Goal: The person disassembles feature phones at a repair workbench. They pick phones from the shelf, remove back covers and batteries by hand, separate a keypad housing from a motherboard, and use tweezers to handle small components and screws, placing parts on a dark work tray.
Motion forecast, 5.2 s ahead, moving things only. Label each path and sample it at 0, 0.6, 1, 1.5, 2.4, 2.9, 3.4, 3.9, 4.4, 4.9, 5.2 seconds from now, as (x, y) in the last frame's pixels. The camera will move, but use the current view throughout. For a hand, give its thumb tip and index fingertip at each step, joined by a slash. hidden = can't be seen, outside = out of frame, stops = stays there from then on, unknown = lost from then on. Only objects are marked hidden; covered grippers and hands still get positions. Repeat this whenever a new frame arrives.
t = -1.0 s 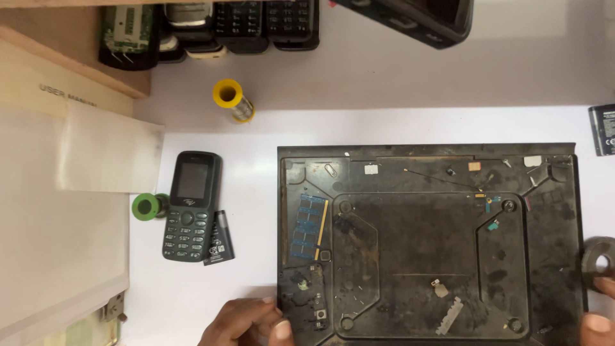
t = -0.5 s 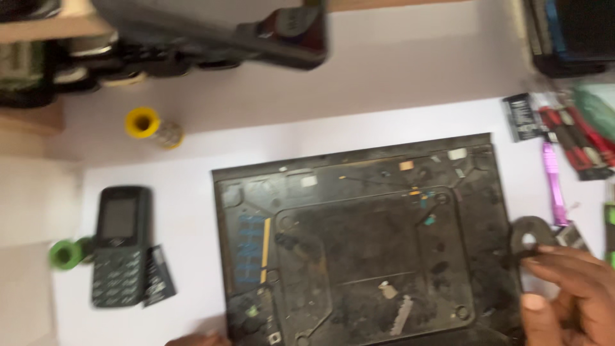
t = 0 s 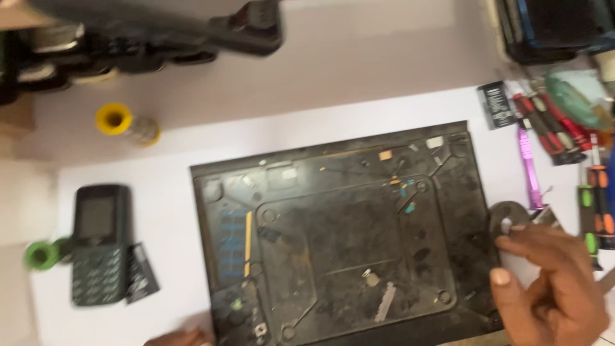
thin black antenna cable: (357, 172) (357, 172) (357, 172) (357, 172) (357, 172) (357, 172) (357, 172) (357, 172) (357, 172) (361, 169) (361, 187)
tiny black phone component: (364, 161) (364, 161) (364, 161) (364, 161) (364, 161) (364, 161) (364, 161) (364, 161) (365, 168) (348, 222) (348, 222)
right hand: (482, 262)/(494, 242) (302, 173)/(297, 161) (303, 174)/(305, 166) (313, 202)/(329, 190) (293, 241)/(300, 225) (282, 227)/(285, 207) (297, 185)/(313, 178) (420, 149)/(425, 138) (380, 174)/(377, 157) (383, 181)/(384, 168) (379, 175)/(385, 169)

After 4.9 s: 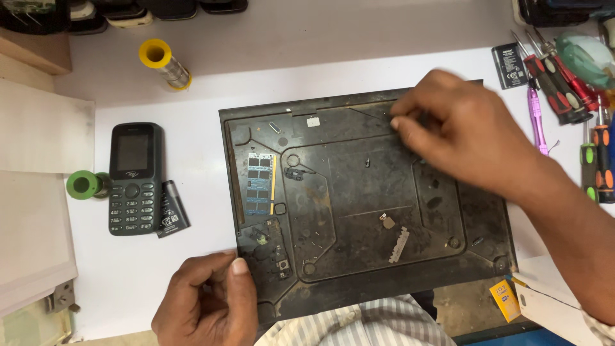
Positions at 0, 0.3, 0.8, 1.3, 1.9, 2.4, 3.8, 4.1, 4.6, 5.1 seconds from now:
thin black antenna cable: (381, 118) (380, 135) (379, 163) (377, 190) stops
right hand: (401, 129)/(401, 118) (396, 128)/(401, 123) (405, 179)/(413, 177) (393, 116)/(395, 109) (436, 110)/(438, 97) (412, 120)/(423, 116) (456, 113)/(462, 106) (464, 107)/(463, 89) (453, 112)/(453, 98) (473, 105)/(474, 89)

